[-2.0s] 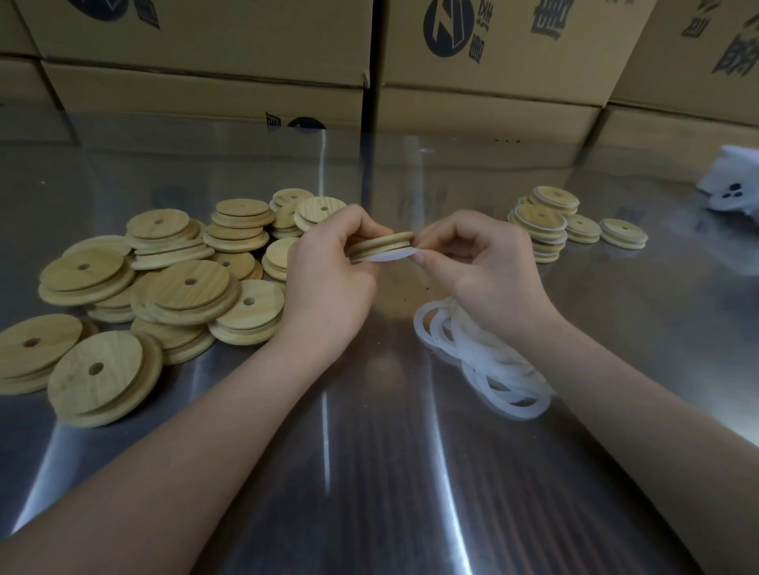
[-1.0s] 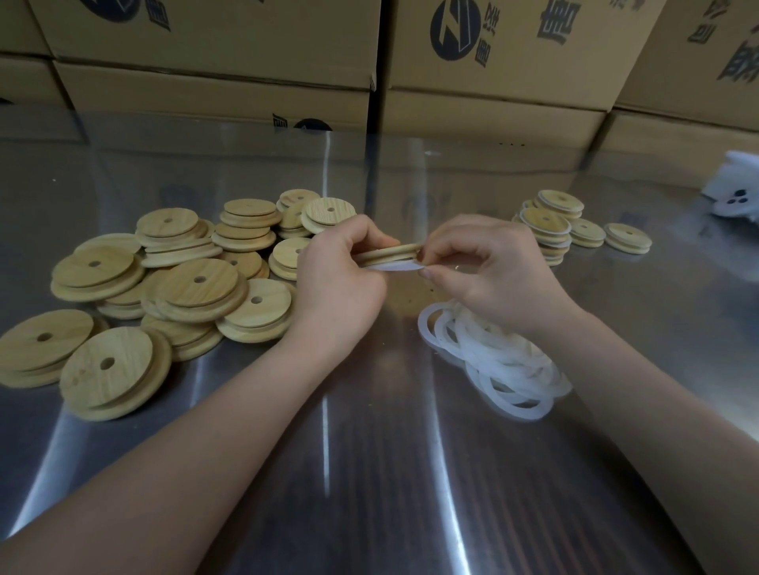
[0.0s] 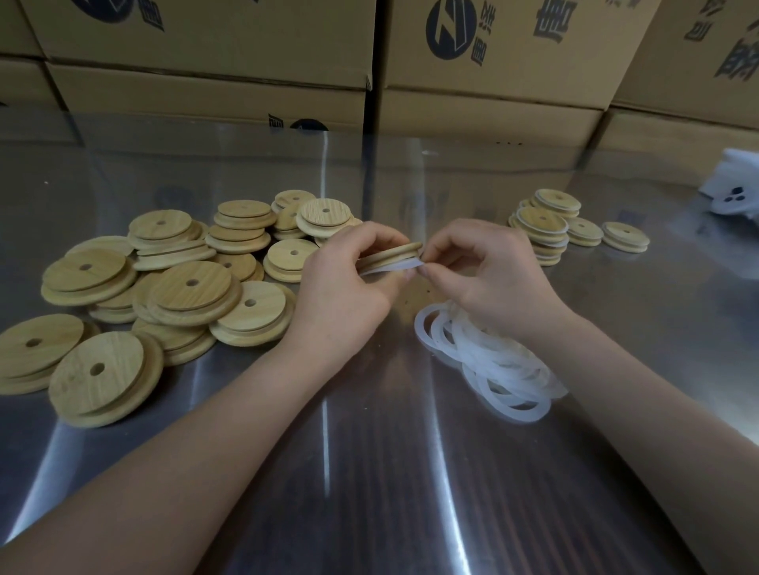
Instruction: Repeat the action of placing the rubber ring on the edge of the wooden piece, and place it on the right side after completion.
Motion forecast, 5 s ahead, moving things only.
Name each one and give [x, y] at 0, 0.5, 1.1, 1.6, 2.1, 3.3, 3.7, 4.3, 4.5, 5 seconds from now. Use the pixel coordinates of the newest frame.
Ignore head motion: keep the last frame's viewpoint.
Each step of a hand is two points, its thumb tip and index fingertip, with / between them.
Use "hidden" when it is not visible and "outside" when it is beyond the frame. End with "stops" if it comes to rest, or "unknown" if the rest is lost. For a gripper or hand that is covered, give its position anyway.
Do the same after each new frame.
round bamboo lid with hole: [389, 256] [386, 254] [388, 252] [390, 261] [389, 249] [395, 276] [389, 256] [388, 263] [392, 268] [394, 268]
translucent white rubber ring: [395, 267] [391, 261] [393, 257] [391, 259] [392, 251] [396, 274] [393, 258] [389, 263] [393, 268] [396, 268]
left hand: [409, 269]/[409, 248] [409, 260]/[407, 244] [411, 257]/[410, 245] [395, 250]/[395, 240] [405, 257]/[418, 233] [409, 265]/[405, 239] [406, 262]/[414, 233] [401, 268]/[409, 237] stops
right hand: [424, 265]/[426, 264] [423, 256]/[419, 254] [428, 247]/[427, 249] [413, 258]/[413, 250] [427, 245]/[428, 246] [415, 254]/[417, 256] [423, 248]/[424, 253] [420, 255]/[414, 254] [423, 252]/[419, 250] [424, 254]/[427, 256]

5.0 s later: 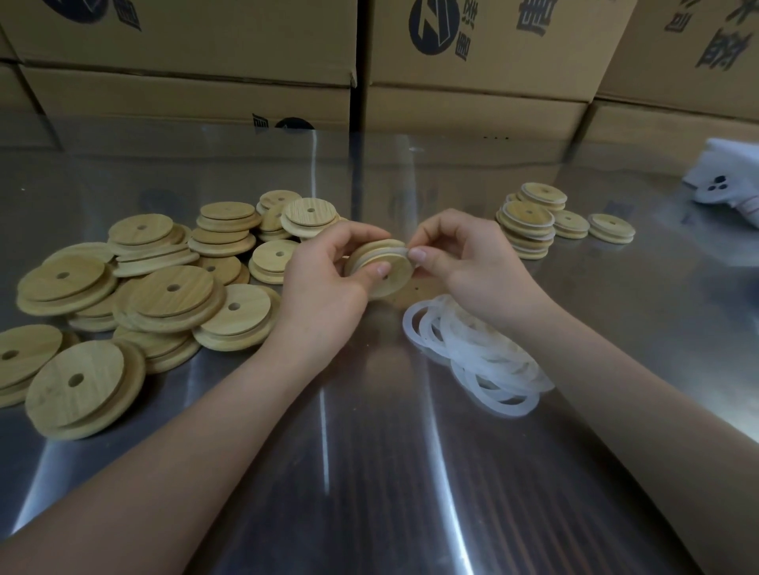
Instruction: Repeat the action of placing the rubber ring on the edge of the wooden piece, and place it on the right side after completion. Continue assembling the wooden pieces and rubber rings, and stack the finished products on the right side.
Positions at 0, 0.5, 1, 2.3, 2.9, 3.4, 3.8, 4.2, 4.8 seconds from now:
round bamboo lid with hole: [379, 267] [376, 263] [375, 255] [416, 238] [531, 202] stops
translucent white rubber ring: [382, 267] [377, 263] [376, 257] [416, 240] [531, 203] stops
left hand: [390, 264]/[393, 236] [381, 257]/[386, 229] [368, 241]/[371, 219] [372, 242]/[379, 231] [377, 260]/[397, 256] [380, 272]/[405, 269] [366, 265]/[386, 261] [331, 264]/[314, 249] [330, 272]/[318, 262]
right hand: [410, 251]/[412, 254] [409, 248]/[406, 251] [417, 236]/[403, 232] [407, 253]/[422, 201] [523, 204]/[540, 199] [524, 204]/[536, 205] [529, 210]/[533, 199] [523, 212]/[522, 192] [430, 285]/[416, 286]

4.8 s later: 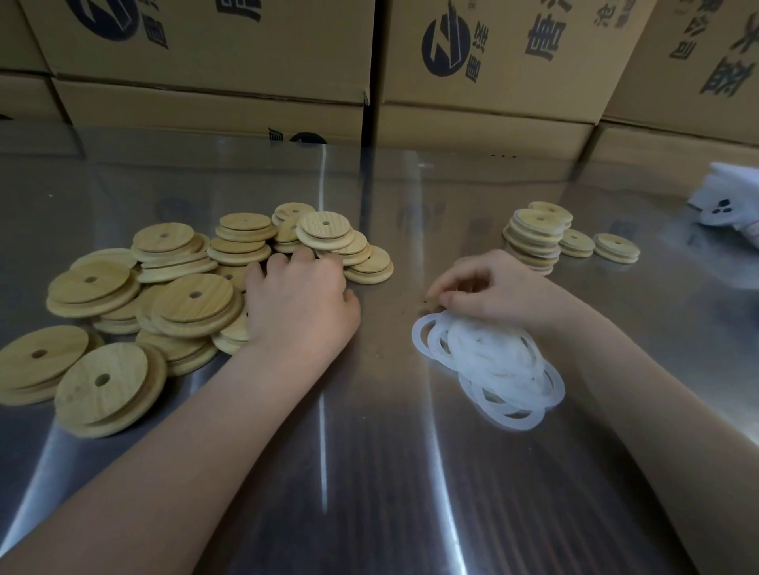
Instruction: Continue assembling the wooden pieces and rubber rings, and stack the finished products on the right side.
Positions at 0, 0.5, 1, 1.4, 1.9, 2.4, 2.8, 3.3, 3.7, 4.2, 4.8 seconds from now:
round bamboo lid with hole: hidden hidden [388, 302] [398, 310] [397, 310] [403, 301] [398, 277] [409, 279] [414, 285] [409, 275] [406, 268]
translucent white rubber ring: [438, 337] [437, 338] [431, 327] [425, 305] [427, 271] [426, 265] [414, 278] [410, 279] [414, 281] [413, 273] [411, 272]
left hand: [342, 283]/[330, 274] [354, 282]/[347, 274] [386, 289]/[384, 283] [390, 294]/[398, 268] [411, 306]/[373, 285] [421, 313]/[403, 262] [416, 289]/[401, 262] [396, 235]/[419, 250] [411, 271]/[424, 247] [413, 270]/[411, 243] [398, 254]/[394, 257]
right hand: [438, 299]/[425, 299] [418, 324]/[417, 322] [423, 305]/[428, 305] [426, 281]/[431, 279] [440, 250]/[444, 250] [444, 237]/[450, 237] [434, 256]/[436, 257] [427, 255]/[434, 253] [426, 253]/[433, 253] [434, 249]/[438, 249] [430, 249]/[434, 249]

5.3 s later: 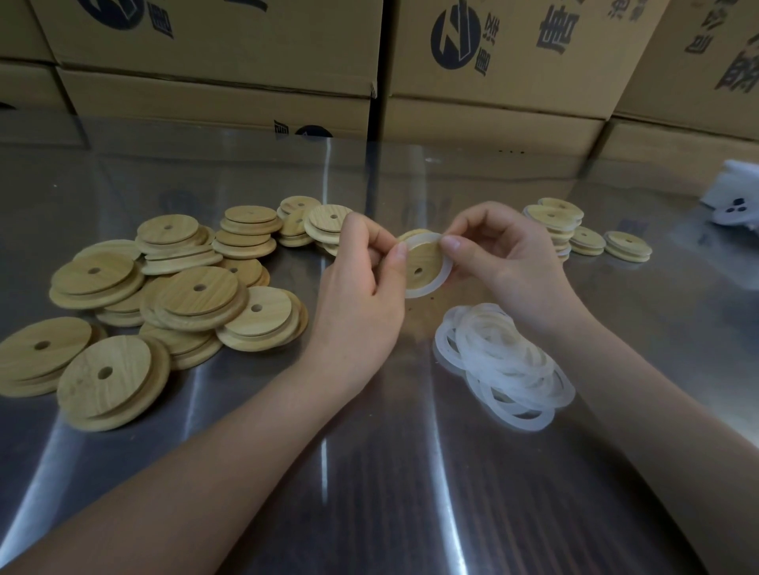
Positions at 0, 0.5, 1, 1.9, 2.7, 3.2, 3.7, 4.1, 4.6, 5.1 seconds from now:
round bamboo lid with hole: [416, 262] [421, 265] [416, 269] [413, 275] [409, 270] [400, 272] [396, 259] stops
translucent white rubber ring: [421, 266] [426, 273] [423, 277] [416, 278] [412, 271] [407, 282] [402, 269] stops
left hand: [401, 242]/[395, 252] [409, 251]/[397, 258] [403, 256]/[403, 237] [409, 268]/[426, 236] [404, 263]/[408, 219] [419, 272]/[416, 249] [406, 268]/[391, 243] [406, 270]/[394, 245] [398, 279]/[402, 257] [401, 277]/[399, 254]
right hand: [440, 240]/[445, 241] [440, 242]/[445, 242] [439, 248]/[440, 249] [435, 249]/[426, 244] [436, 251]/[432, 245] [426, 256]/[424, 248] [425, 255]/[428, 247] [430, 250]/[429, 249] [427, 257]/[425, 258] [429, 255]/[428, 258]

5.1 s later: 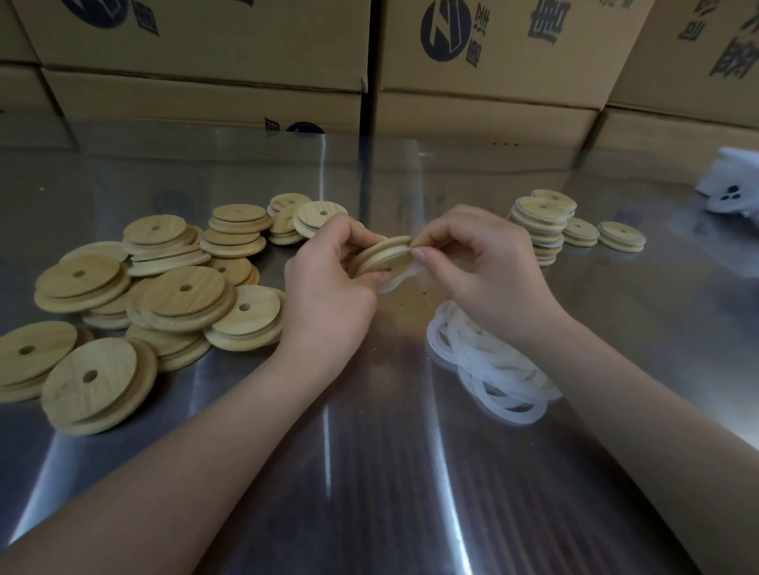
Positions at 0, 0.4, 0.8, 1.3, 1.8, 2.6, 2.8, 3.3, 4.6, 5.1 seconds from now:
left hand: [391, 273]/[386, 249] [400, 270]/[404, 240] [399, 271]/[387, 243] [383, 274]/[397, 245] [376, 277]/[395, 253] [396, 263]/[390, 232] [394, 267]/[391, 236] [391, 265]/[400, 238] [397, 259]/[398, 234] [395, 260]/[404, 234]
right hand: [418, 250]/[417, 253] [413, 254]/[411, 252] [411, 252]/[414, 251] [407, 260]/[410, 261] [409, 266]/[411, 267] [409, 253]/[411, 253] [409, 251]/[409, 253] [409, 256]/[409, 259] [411, 256]/[412, 255] [416, 253]/[417, 254]

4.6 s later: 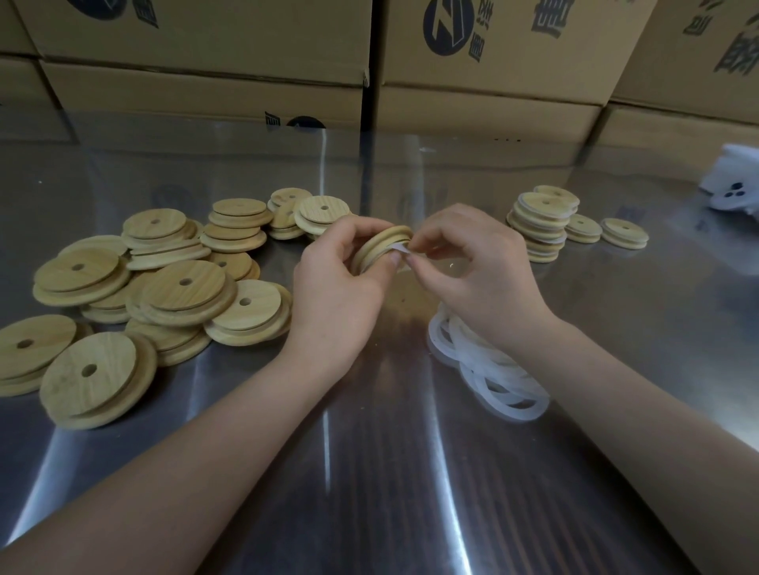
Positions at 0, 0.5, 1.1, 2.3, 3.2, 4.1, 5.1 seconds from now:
round bamboo lid with hole: [381, 248] [380, 246] [383, 250] [397, 268] [383, 254] stops
left hand: [399, 254]/[401, 229] [397, 255]/[406, 229] [395, 261]/[410, 234] [407, 268]/[401, 241] [401, 270]/[405, 241] [398, 258]/[402, 233] [406, 265]/[411, 236]

